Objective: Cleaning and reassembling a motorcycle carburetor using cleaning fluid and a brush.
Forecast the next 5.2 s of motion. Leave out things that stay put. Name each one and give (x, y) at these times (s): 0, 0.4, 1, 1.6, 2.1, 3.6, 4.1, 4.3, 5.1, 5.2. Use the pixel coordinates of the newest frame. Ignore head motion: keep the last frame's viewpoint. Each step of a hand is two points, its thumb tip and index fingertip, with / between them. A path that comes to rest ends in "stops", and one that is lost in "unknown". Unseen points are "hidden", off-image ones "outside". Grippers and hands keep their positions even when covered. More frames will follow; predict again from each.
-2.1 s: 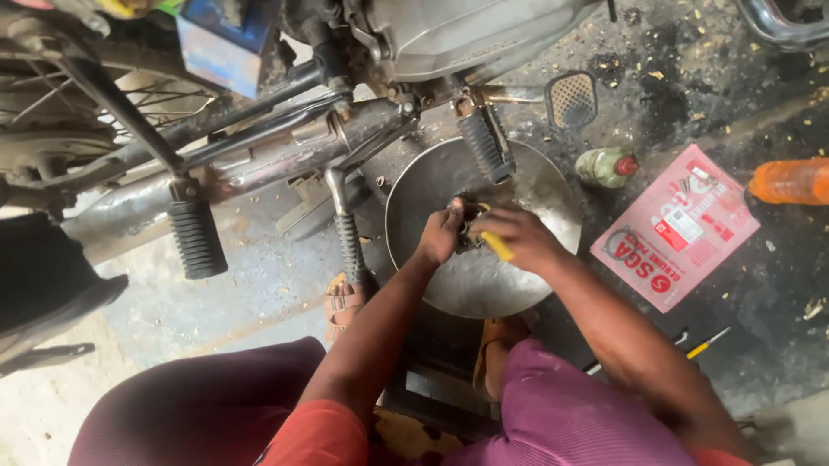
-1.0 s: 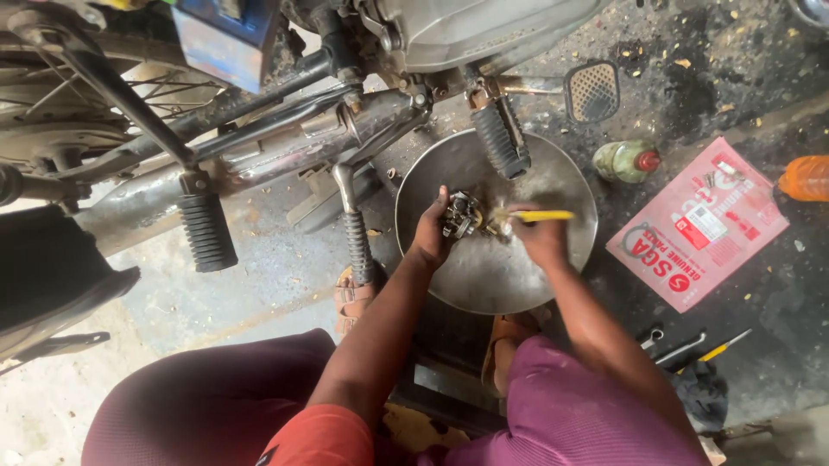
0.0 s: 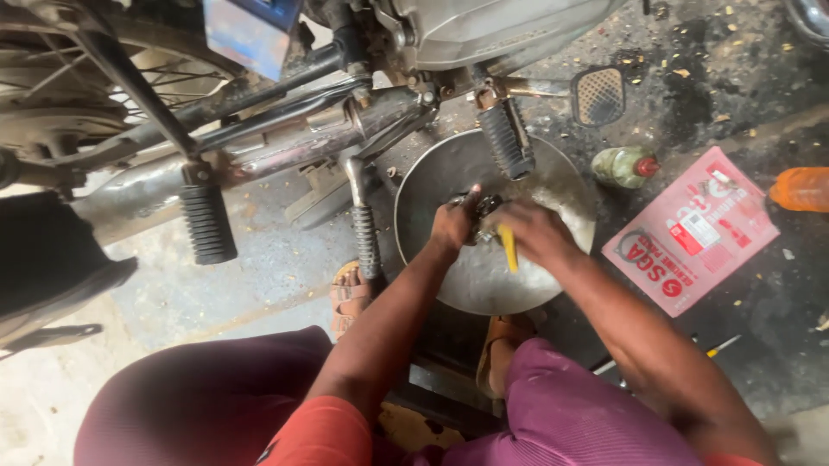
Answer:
metal carburetor body: (484, 214) (489, 210) (471, 203) (464, 202) (455, 196) (480, 218) (486, 221) (486, 223) (479, 203) (483, 205)
yellow-handled paintbrush: (506, 242) (492, 270) (534, 221) (508, 215) (529, 204) (503, 208) (515, 213) (518, 212) (511, 229) (514, 225)
left hand: (477, 185)/(481, 211) (480, 186)/(481, 213) (451, 176)/(473, 182) (445, 175)/(456, 195) (431, 170)/(447, 186) (475, 185)/(488, 194) (484, 189)/(493, 199) (485, 188)/(496, 199) (469, 181)/(490, 189) (470, 182)/(489, 192)
right hand: (500, 242)/(485, 229) (500, 245)/(484, 231) (527, 220)/(528, 205) (484, 212)/(488, 199) (510, 207)/(512, 194) (498, 211)/(490, 204) (496, 216)/(490, 210) (501, 212)/(491, 205) (510, 216)/(501, 202) (507, 230)/(492, 214)

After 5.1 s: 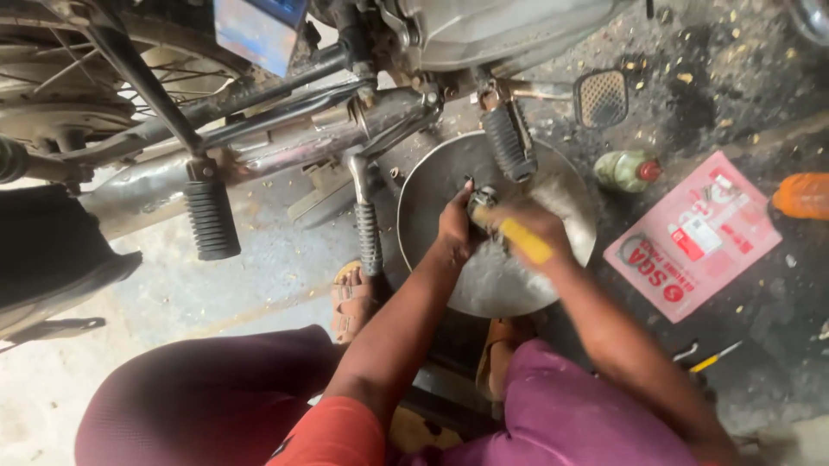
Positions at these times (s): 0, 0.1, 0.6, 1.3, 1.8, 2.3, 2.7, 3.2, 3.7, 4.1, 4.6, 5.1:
metal carburetor body: (482, 205) (485, 207) (484, 218) (482, 211) (489, 216) (487, 216) (485, 215) (458, 203) (461, 192) (472, 208) stops
yellow-handled paintbrush: (514, 232) (517, 228) (522, 228) (520, 214) (530, 214) (517, 214) (502, 194) (531, 207) (549, 214) (495, 213) (491, 220) (507, 211)
left hand: (472, 183)/(492, 191) (473, 183)/(491, 194) (479, 187)/(494, 198) (465, 184)/(481, 185) (473, 187)/(489, 190) (479, 189)/(486, 199) (478, 195)/(484, 201) (439, 182)/(462, 184) (439, 169)/(471, 176) (461, 180)/(487, 179) (448, 181)/(474, 173) (435, 189)/(470, 190)
right hand: (513, 218)/(504, 204) (510, 232)/(495, 216) (513, 228)/(495, 210) (499, 212)/(502, 202) (513, 214)/(509, 201) (508, 216)/(499, 200) (498, 210)/(505, 206) (516, 211)/(515, 199) (511, 220)/(512, 206) (490, 210)/(488, 196) (488, 219)/(478, 197) (493, 211)/(487, 197)

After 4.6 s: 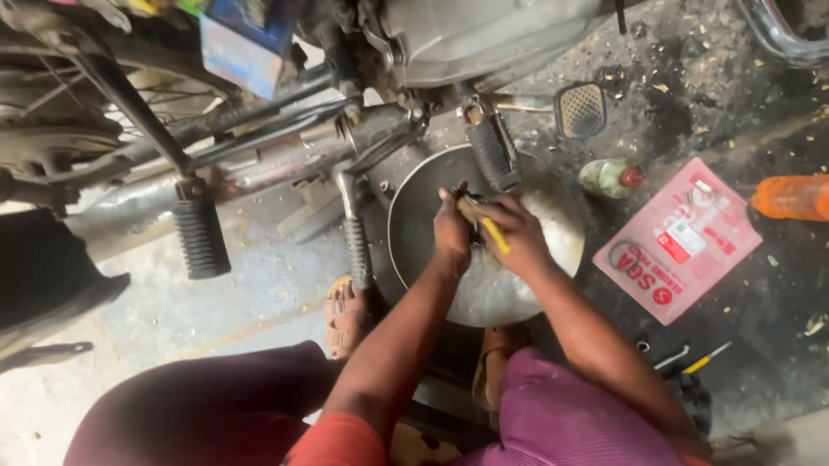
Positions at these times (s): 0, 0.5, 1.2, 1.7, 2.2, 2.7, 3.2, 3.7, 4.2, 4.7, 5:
metal carburetor body: (468, 216) (464, 219) (462, 218) (454, 217) (466, 210) (469, 212) (460, 211) (459, 234) (444, 218) (438, 212) (454, 227)
yellow-handled paintbrush: (487, 227) (510, 216) (515, 226) (530, 223) (540, 219) (557, 242) (582, 233) (593, 231) (580, 212) (571, 213) (571, 213)
left hand: (443, 188)/(469, 181) (431, 197)/(466, 197) (428, 189)/(466, 196) (417, 189)/(463, 195) (453, 187)/(462, 189) (443, 193)/(474, 190) (437, 193)/(476, 192) (444, 218)/(476, 212) (448, 200)/(456, 186) (432, 189)/(447, 182) (449, 199)/(462, 200)
right hand: (484, 225)/(474, 205) (489, 218)/(483, 204) (490, 229)/(480, 218) (500, 230)/(492, 215) (503, 230)/(504, 214) (493, 226)/(487, 207) (492, 225)/(487, 208) (508, 227)/(511, 214) (527, 222)/(527, 217) (512, 242)/(512, 237) (502, 241)/(509, 222)

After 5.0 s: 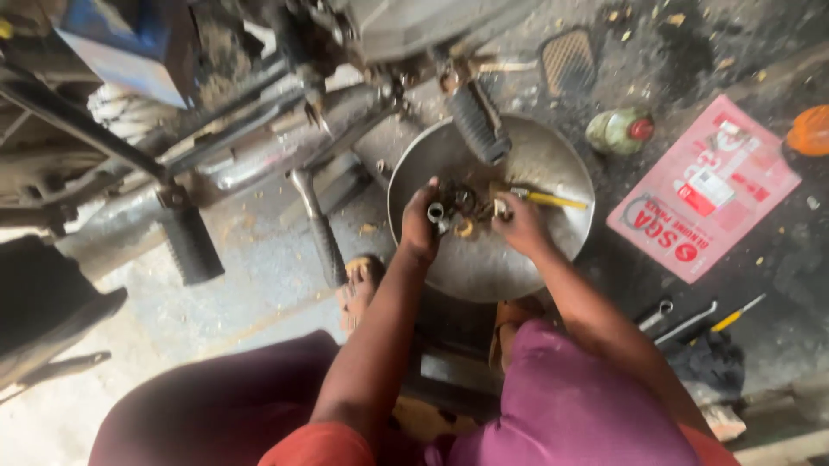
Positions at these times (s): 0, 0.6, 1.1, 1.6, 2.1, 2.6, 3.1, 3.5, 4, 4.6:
metal carburetor body: (440, 208) (452, 201) (452, 187) (451, 181) (452, 181) (451, 181) (452, 180) (451, 173) (458, 182) (463, 181)
small tan bottle brush: (501, 208) (501, 204) (471, 212) (470, 209) (470, 204) (470, 203) (470, 204) (491, 198) (478, 194) (483, 198)
left hand: (431, 181)/(447, 180) (431, 177)/(458, 181) (427, 170)/(455, 167) (425, 162)/(464, 160) (422, 167)/(458, 164) (422, 167)/(453, 161) (426, 163)/(453, 161) (420, 154)/(455, 149) (427, 168)/(442, 163) (431, 163)/(452, 162)
right hand: (496, 215)/(501, 195) (501, 213)/(500, 201) (477, 218)/(474, 207) (481, 216)/(475, 206) (485, 211)/(476, 200) (485, 212)/(477, 201) (490, 215)/(479, 203) (505, 208)/(506, 193) (481, 205)/(488, 197) (488, 202)/(487, 207)

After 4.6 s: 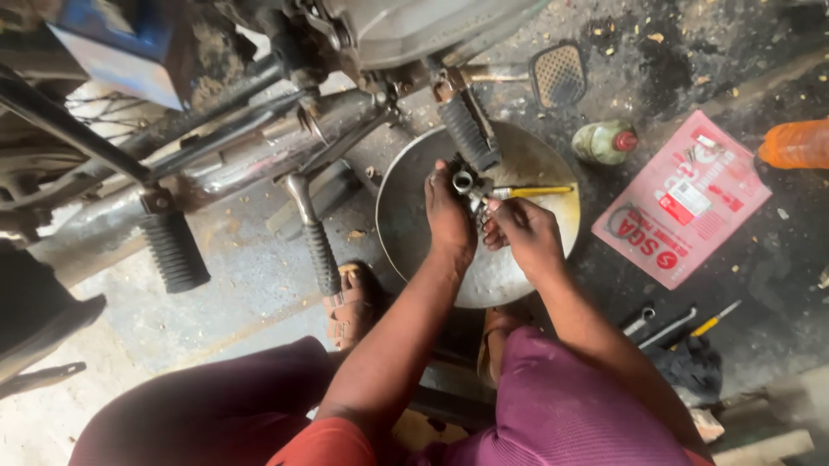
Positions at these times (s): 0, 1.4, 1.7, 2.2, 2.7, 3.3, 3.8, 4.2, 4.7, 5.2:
metal carburetor body: (469, 186) (480, 210) (491, 210) (489, 205) (482, 209) (484, 193) (470, 190) (481, 198) (469, 187) (483, 197)
small tan bottle brush: (488, 203) (497, 223) (509, 221) (504, 218) (496, 223) (517, 198) (525, 208) (501, 202) (560, 201) (503, 226)
left hand: (438, 168)/(459, 167) (454, 181)/(468, 181) (478, 192)/(497, 198) (479, 190)/(485, 194) (461, 192)/(468, 189) (460, 185)/(467, 181) (451, 178)/(472, 179) (464, 181)/(470, 185) (453, 174)/(484, 169) (453, 178)/(483, 164)
right hand: (493, 208)/(492, 213) (502, 224)/(503, 227) (510, 230)/(512, 221) (509, 221)/(512, 213) (502, 223)/(510, 219) (525, 214)/(529, 210) (541, 221)/(537, 222) (506, 212)/(510, 203) (574, 214)/(570, 214) (510, 238)/(505, 238)

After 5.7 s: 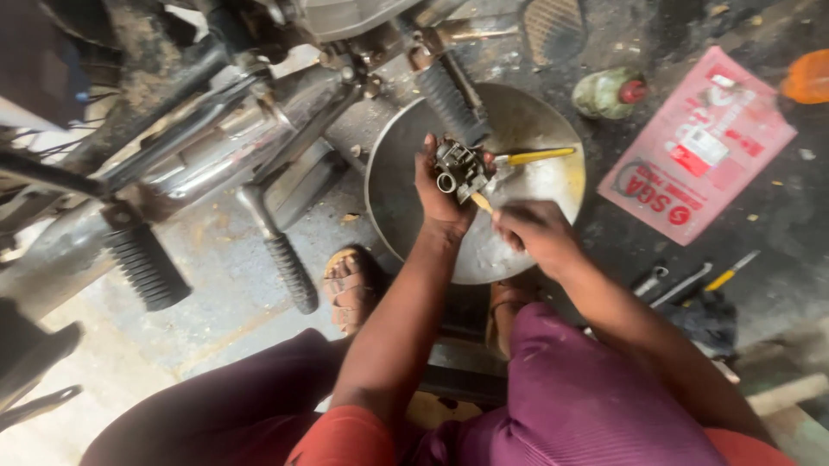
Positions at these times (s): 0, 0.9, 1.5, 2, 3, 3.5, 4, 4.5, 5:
metal carburetor body: (459, 170) (452, 177) (476, 188) (488, 210) (483, 209) (494, 194) (488, 186) (477, 191) (505, 191)
small tan bottle brush: (486, 206) (485, 206) (486, 211) (496, 226) (506, 220) (500, 210) (501, 221) (496, 220) hidden
left hand: (427, 143)/(461, 141) (424, 153)/(441, 160) (448, 149)/(471, 172) (484, 180)/(495, 211) (485, 183)/(488, 204) (481, 178)/(489, 185) (472, 185)/(483, 178) (475, 191)/(471, 185) (512, 218)/(503, 200)
right hand: (494, 216)/(492, 228) (500, 215)/(501, 209) (492, 224)/(496, 214) (512, 229)/(515, 218) (514, 232)/(516, 225) (513, 227)/(517, 218) (520, 230)/(520, 245) (514, 234)/(512, 243) (514, 223)/(512, 239)

